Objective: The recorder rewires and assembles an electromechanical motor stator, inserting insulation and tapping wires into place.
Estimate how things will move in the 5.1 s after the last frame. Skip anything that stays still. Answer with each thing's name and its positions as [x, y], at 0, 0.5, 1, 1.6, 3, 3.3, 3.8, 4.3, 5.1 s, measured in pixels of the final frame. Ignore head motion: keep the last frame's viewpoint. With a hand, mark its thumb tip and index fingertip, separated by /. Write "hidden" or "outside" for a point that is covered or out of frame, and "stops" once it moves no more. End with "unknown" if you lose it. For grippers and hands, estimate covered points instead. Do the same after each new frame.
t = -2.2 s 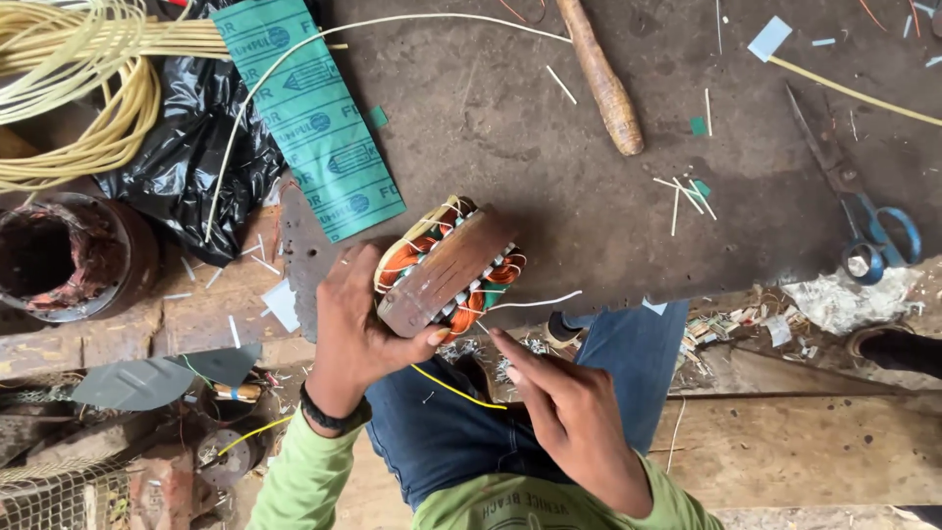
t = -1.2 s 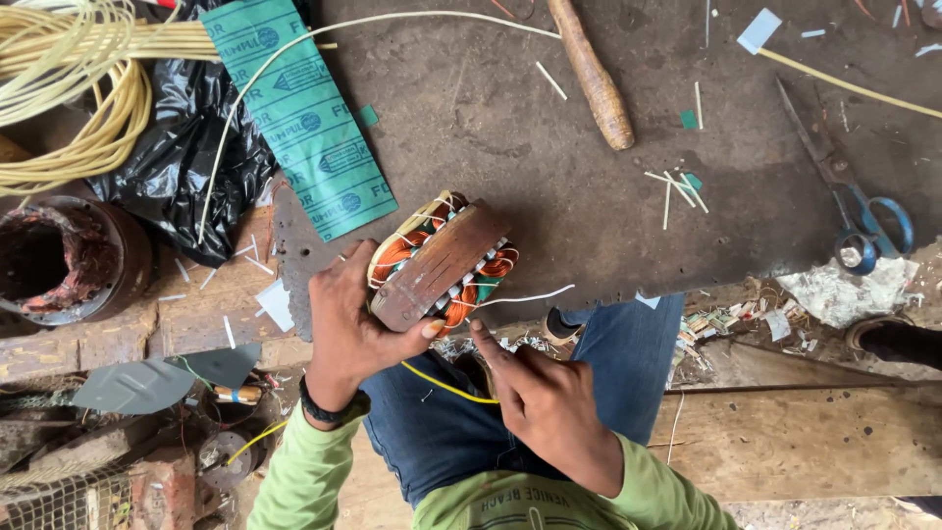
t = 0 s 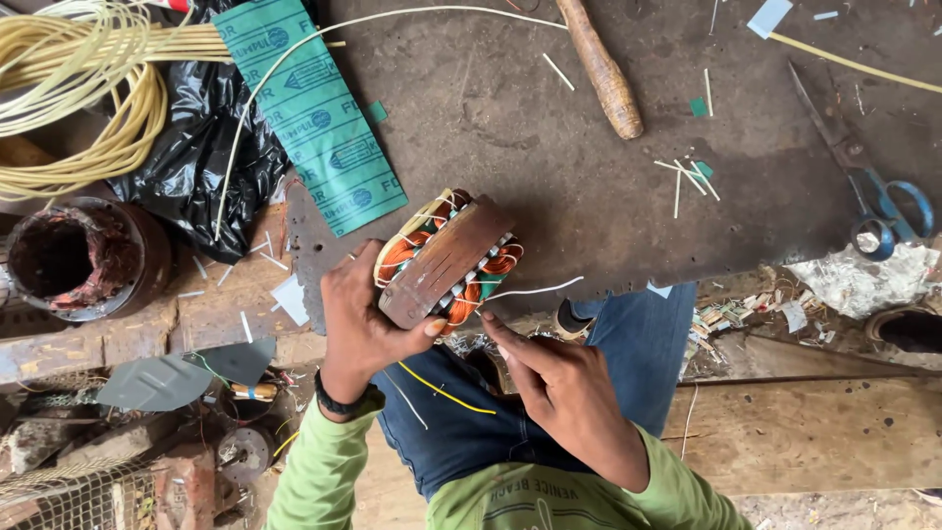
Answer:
copper-wound motor stator: [447, 262] [449, 260] [449, 262] [449, 265] [460, 248] [470, 245] [468, 238] [473, 232] [465, 219]
thin red-handled screwdriver: [481, 314] [482, 313] hidden hidden [510, 329] [526, 303] [505, 291] [501, 285] hidden
left hand: [448, 317]/[404, 255] [447, 318]/[403, 256] [452, 316]/[404, 258] [448, 313]/[404, 251] [502, 253]/[430, 149] [480, 267]/[415, 181] [489, 269]/[443, 214] [501, 278]/[435, 203] [487, 245]/[441, 218]
right hand: [511, 355]/[487, 312] [513, 359]/[487, 314] [500, 350]/[477, 314] [486, 340]/[473, 314] [532, 361]/[520, 330] [553, 343]/[540, 303] [531, 330]/[511, 292] [526, 325]/[507, 287] [520, 318]/[491, 277]

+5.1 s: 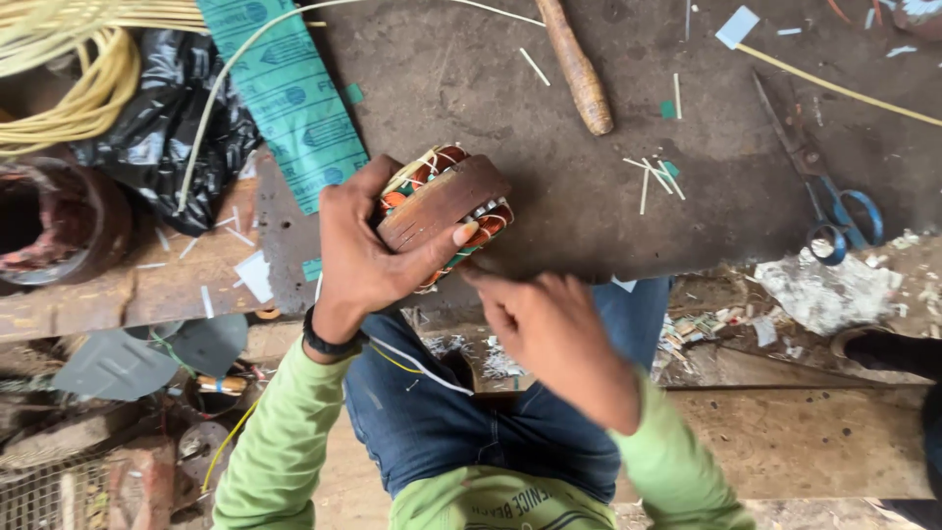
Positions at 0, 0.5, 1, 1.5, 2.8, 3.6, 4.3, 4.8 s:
copper-wound motor stator: [443, 208] [445, 211] [434, 208] [435, 212] [432, 234] stops
left hand: [463, 232]/[421, 205] [465, 234]/[423, 209] [451, 224]/[414, 203] [451, 242]/[417, 211] [446, 267]/[397, 224] [437, 271]/[389, 243] [435, 261]/[384, 215] [439, 272]/[394, 213]
right hand: [494, 310]/[468, 268] [480, 316]/[460, 267] [472, 317]/[457, 270] [474, 313]/[454, 275] [489, 339]/[470, 293] [474, 318]/[465, 303] [487, 329]/[473, 289] [480, 337]/[465, 294]

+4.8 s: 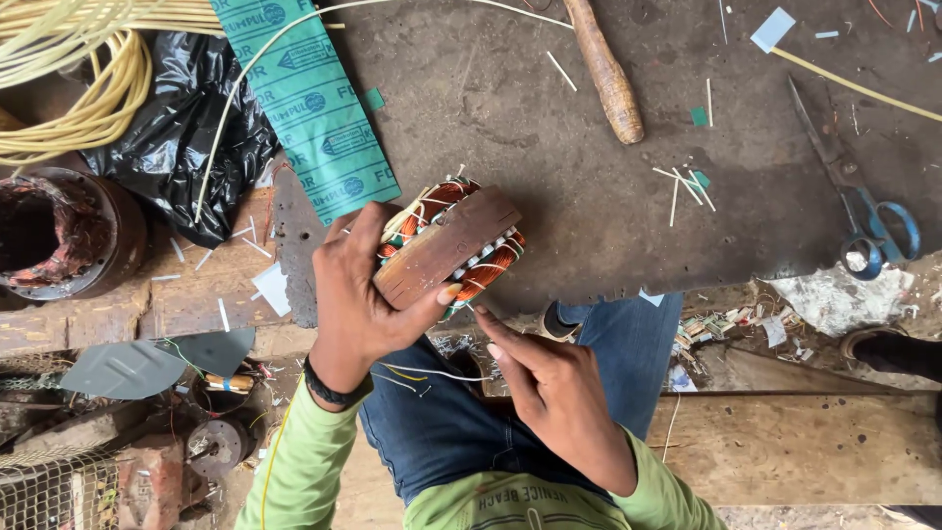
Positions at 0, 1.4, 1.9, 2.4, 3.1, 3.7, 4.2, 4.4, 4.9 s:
left hand: [458, 289]/[408, 225] [444, 293]/[393, 235] [446, 298]/[397, 218] [443, 300]/[398, 217] [443, 300]/[400, 223] [441, 298]/[396, 226] [449, 293]/[398, 220] [447, 279]/[397, 236] [446, 278]/[400, 252]
right hand: [496, 351]/[480, 307] [490, 347]/[475, 310] [489, 348]/[475, 310] [491, 353]/[471, 312] [491, 351]/[470, 316] [485, 348]/[463, 313] [465, 335]/[453, 312] [466, 334]/[455, 314] [454, 341]/[443, 309]

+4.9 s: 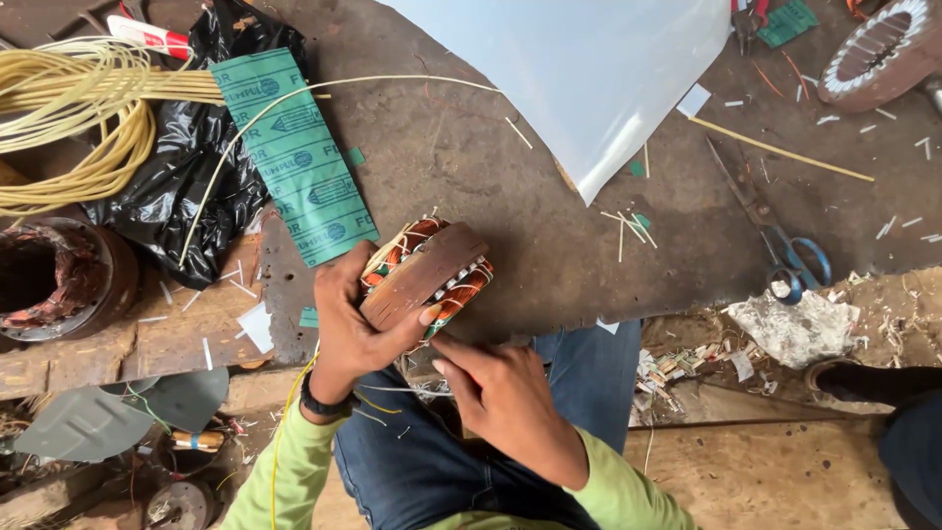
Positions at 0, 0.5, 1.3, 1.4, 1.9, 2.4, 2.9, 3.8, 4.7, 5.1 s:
copper-wound motor stator: [424, 277] [425, 272] [457, 258] [454, 265] [442, 273] [445, 274] [449, 275] [441, 268] [441, 268] [436, 279]
thin red-handled screwdriver: hidden hidden [502, 328] [493, 325] [462, 327] hidden hidden hidden hidden [476, 341]
left hand: [430, 307]/[390, 286] [433, 308]/[389, 282] [466, 272]/[420, 188] [465, 287]/[424, 221] [449, 297]/[409, 252] [454, 298]/[407, 258] [460, 294]/[408, 258] [456, 292]/[424, 266] [442, 298]/[423, 261] [438, 310]/[395, 273]
right hand: [439, 364]/[428, 336] [455, 377]/[443, 348] [523, 373]/[513, 329] [514, 360]/[503, 318] [483, 361]/[468, 326] [486, 366]/[468, 327] [469, 346]/[458, 328] [461, 338]/[459, 332] [466, 353]/[458, 336] [496, 377]/[483, 344]

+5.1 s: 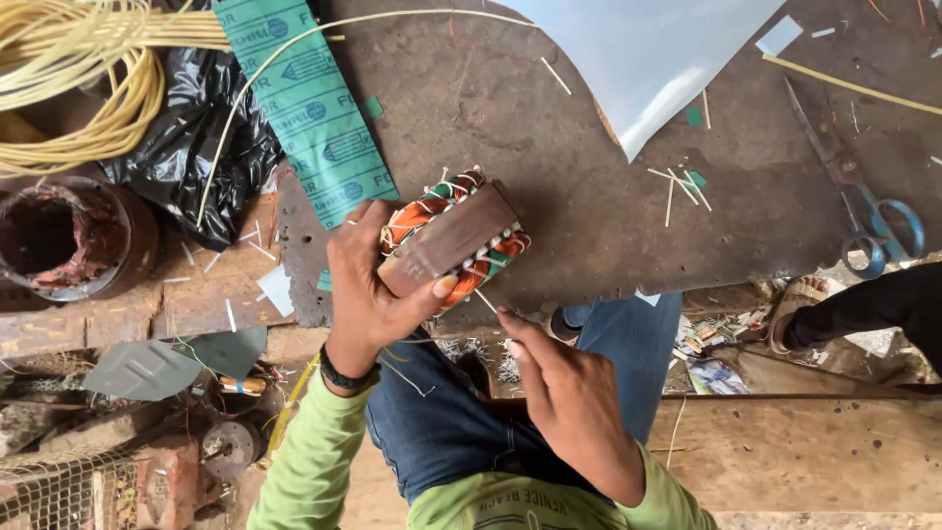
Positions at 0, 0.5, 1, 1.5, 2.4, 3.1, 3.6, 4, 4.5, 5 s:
copper-wound motor stator: [450, 241] [448, 245] [445, 244] [445, 250] [448, 251] [447, 251] [446, 249] [444, 250] [445, 248] [436, 229]
thin red-handled screwdriver: [493, 309] [487, 319] [477, 313] hidden hidden [485, 330] [478, 326] [471, 323] [463, 320] hidden
left hand: [451, 276]/[405, 233] [448, 288]/[402, 232] [446, 289]/[403, 232] [448, 291]/[407, 234] [453, 292]/[404, 237] [452, 301]/[407, 244] [451, 291]/[405, 235] [448, 292]/[404, 234] [447, 285]/[397, 241] [461, 246]/[390, 149]
right hand: [513, 347]/[500, 312] [499, 336]/[482, 298] [493, 342]/[475, 306] [480, 340]/[469, 307] [463, 332]/[461, 318] [461, 324]/[467, 313] [459, 327]/[463, 315] [466, 328]/[463, 313] [464, 322]/[462, 311] [466, 315]/[464, 306]

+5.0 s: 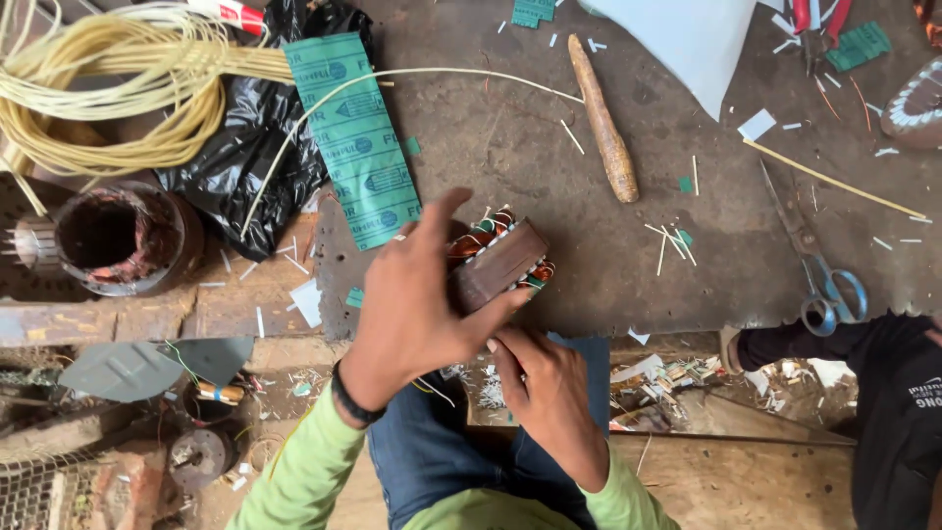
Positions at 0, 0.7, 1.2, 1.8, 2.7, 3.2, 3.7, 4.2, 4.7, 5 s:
copper-wound motor stator: [496, 265] [498, 269] [508, 356] [487, 294] [495, 283] stops
thin red-handled screwdriver: hidden hidden [621, 350] [633, 264] [549, 364] [532, 352] [526, 358] hidden hidden hidden
left hand: [517, 282]/[463, 193] [526, 296]/[508, 220] [456, 406]/[448, 262] [467, 314]/[449, 212] [494, 317]/[470, 249] [494, 323]/[473, 251] [499, 321]/[474, 249] [501, 320]/[474, 248] [504, 317]/[472, 255] [503, 319]/[470, 257]
right hand: [496, 343]/[495, 334] [500, 351]/[493, 332] [597, 384]/[618, 313] [607, 269]/[606, 253] [544, 373]/[537, 336] [538, 369]/[520, 330] [534, 370]/[518, 328] [532, 378]/[515, 329] [527, 363]/[514, 325] [521, 356]/[510, 327]

